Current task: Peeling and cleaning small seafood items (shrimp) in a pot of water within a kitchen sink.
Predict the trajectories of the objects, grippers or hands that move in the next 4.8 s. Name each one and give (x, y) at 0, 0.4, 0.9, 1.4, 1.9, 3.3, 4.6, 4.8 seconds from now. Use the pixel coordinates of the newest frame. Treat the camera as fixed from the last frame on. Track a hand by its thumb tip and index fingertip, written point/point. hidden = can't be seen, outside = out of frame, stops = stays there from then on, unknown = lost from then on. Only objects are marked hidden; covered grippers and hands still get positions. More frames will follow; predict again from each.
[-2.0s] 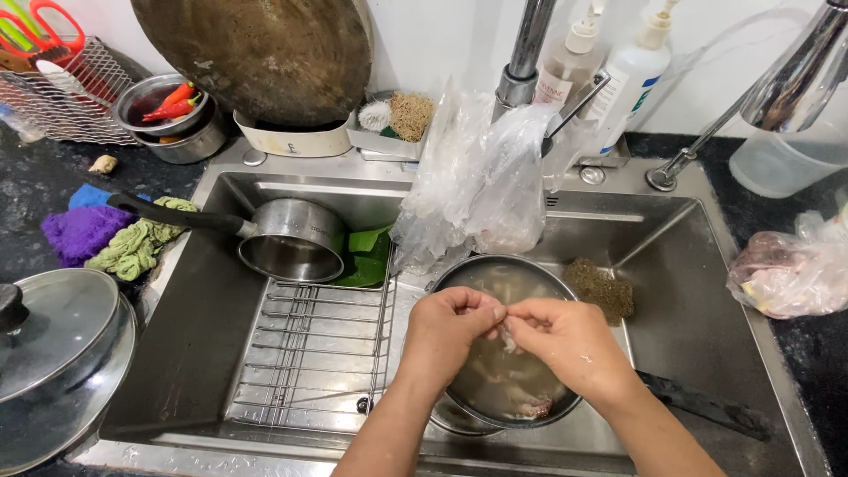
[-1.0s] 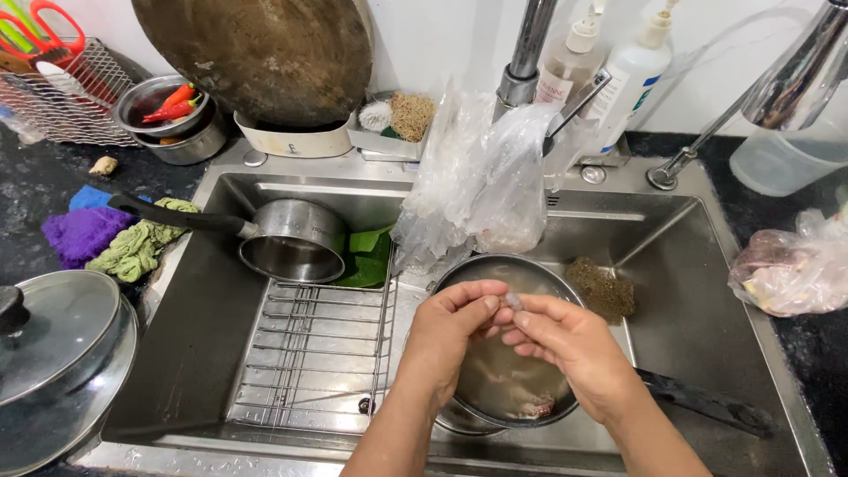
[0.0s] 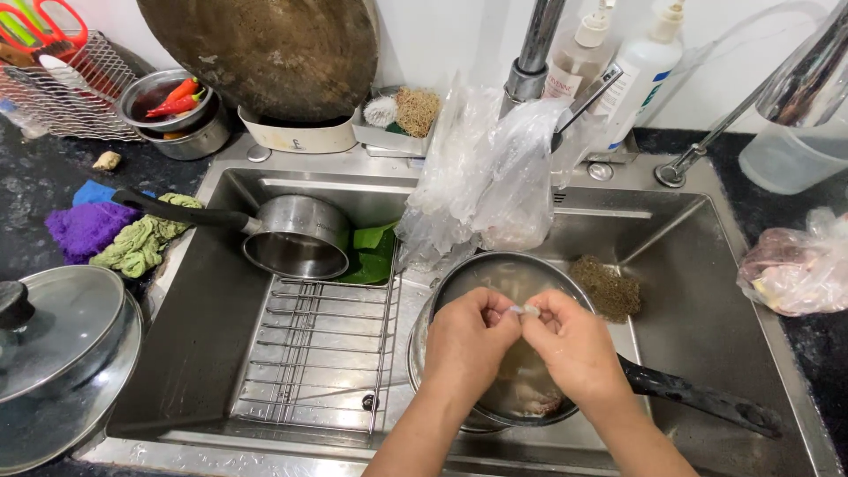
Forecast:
small grey shrimp: (522, 311) (512, 301) (507, 299) (511, 304) (492, 298) (533, 341) stops
left hand: (515, 315)/(507, 311) (504, 304)/(500, 303) (501, 299)/(497, 299) (504, 306)/(501, 308) (486, 307)/(482, 303) (531, 344)/(528, 332) (526, 338)/(524, 324) (525, 339)/(524, 325)
right hand: (524, 320)/(527, 316) (531, 314)/(526, 322) (526, 320)/(514, 320) (515, 330)/(513, 339) (550, 315)/(548, 306) (554, 336)/(545, 334) (546, 338)/(537, 330) (547, 337)/(539, 330)

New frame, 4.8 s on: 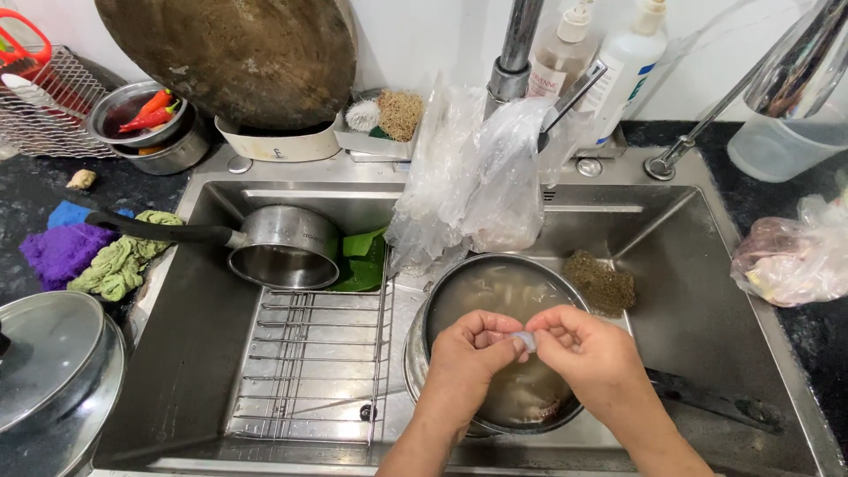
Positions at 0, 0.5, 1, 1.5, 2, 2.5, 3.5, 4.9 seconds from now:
small grey shrimp: (525, 342) (526, 346) (529, 347) (537, 354) (537, 359) (540, 357) (539, 354) hidden
left hand: (518, 342)/(517, 328) (519, 348)/(521, 332) (525, 354)/(525, 325) (530, 360)/(532, 327) (532, 363)/(534, 330) (534, 363)/(534, 328) (534, 363)/(535, 326) (489, 344)/(491, 342)
right hand: (540, 338)/(532, 332) (543, 346)/(536, 338) (556, 348)/(545, 336) (566, 340)/(554, 339) (557, 361)/(552, 347) (562, 349)/(554, 347) (570, 351)/(564, 345) (534, 348)/(529, 333)

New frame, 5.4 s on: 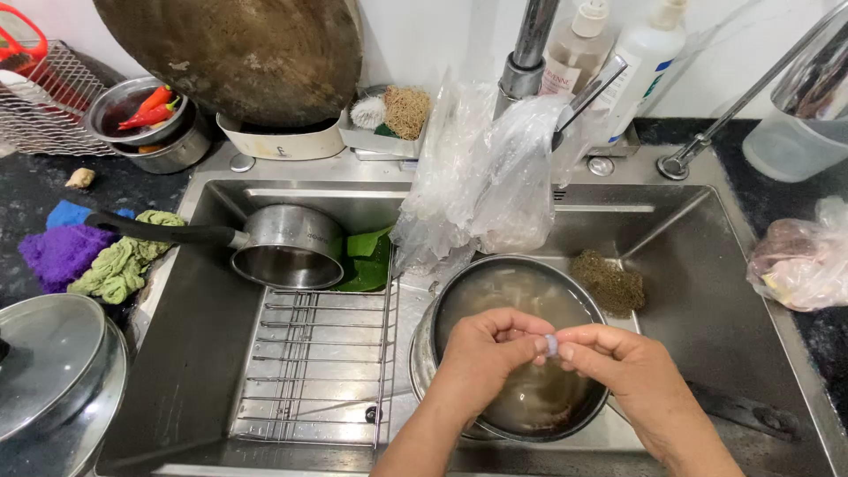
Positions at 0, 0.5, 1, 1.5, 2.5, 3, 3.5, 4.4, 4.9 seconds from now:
small grey shrimp: (550, 346) (559, 363) (561, 361) (557, 370) (531, 324) (592, 365) hidden hidden hidden
left hand: (543, 343)/(547, 332) (554, 363)/(557, 352) (555, 366)/(561, 330) (552, 370)/(557, 333) (520, 322)/(519, 325) (500, 307)/(495, 300) (480, 354)/(484, 327) (481, 389)/(482, 392) (496, 383)/(499, 380)
right hand: (568, 350)/(554, 342) (569, 355)/(560, 361) (581, 351)/(561, 348) (565, 364)/(565, 357) (541, 328)/(527, 311) (610, 364)/(606, 348) (827, 404)/(806, 375) (563, 420)/(533, 396) (545, 400)/(531, 384)

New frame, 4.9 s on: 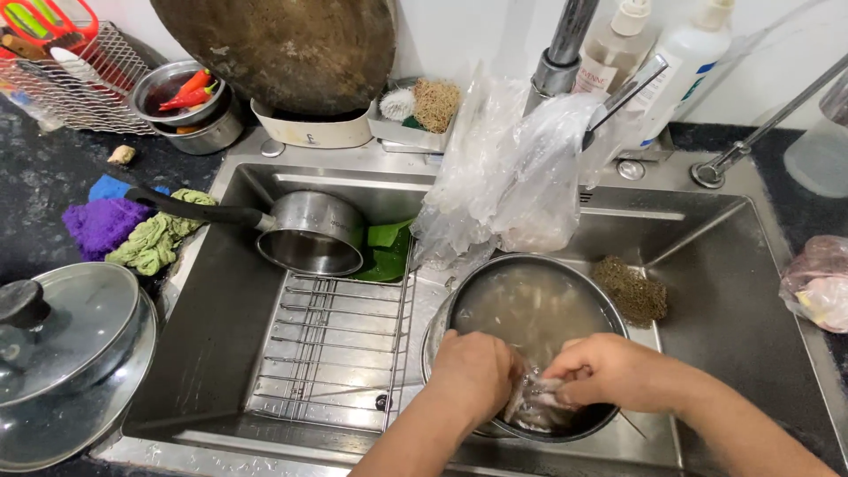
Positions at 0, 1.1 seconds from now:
small grey shrimp: (543, 390) (560, 345)
left hand: (509, 381)/(511, 379) (554, 363)/(542, 346)
right hand: (558, 402)/(544, 386) (581, 331)/(569, 335)

